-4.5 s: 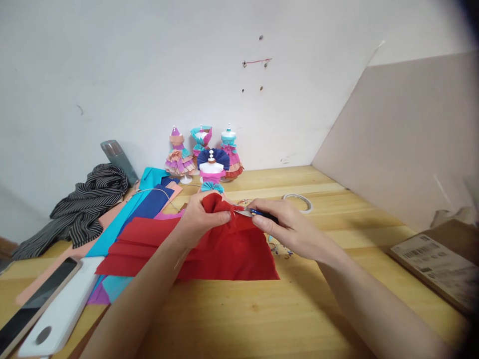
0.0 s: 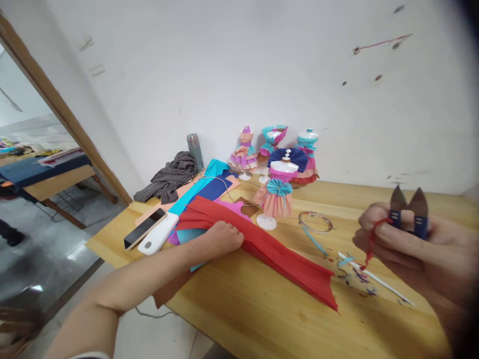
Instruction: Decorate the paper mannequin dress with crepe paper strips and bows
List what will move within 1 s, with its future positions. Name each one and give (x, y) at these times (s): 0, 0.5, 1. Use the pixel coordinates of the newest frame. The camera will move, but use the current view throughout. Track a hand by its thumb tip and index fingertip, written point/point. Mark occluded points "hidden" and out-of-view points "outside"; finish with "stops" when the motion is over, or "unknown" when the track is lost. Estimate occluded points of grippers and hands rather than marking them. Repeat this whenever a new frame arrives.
large red crepe paper sheet: (251, 242) (200, 178) (187, 201)
blue-handled thread snips: (408, 216) (397, 213) (328, 222)
thin red crepe paper strip: (372, 239) (364, 239) (310, 245)
left hand: (234, 238)/(233, 241) (184, 170)/(184, 176) (235, 190)/(230, 194)
right hand: (370, 224)/(366, 227) (360, 221)/(359, 225) (308, 228)/(309, 234)

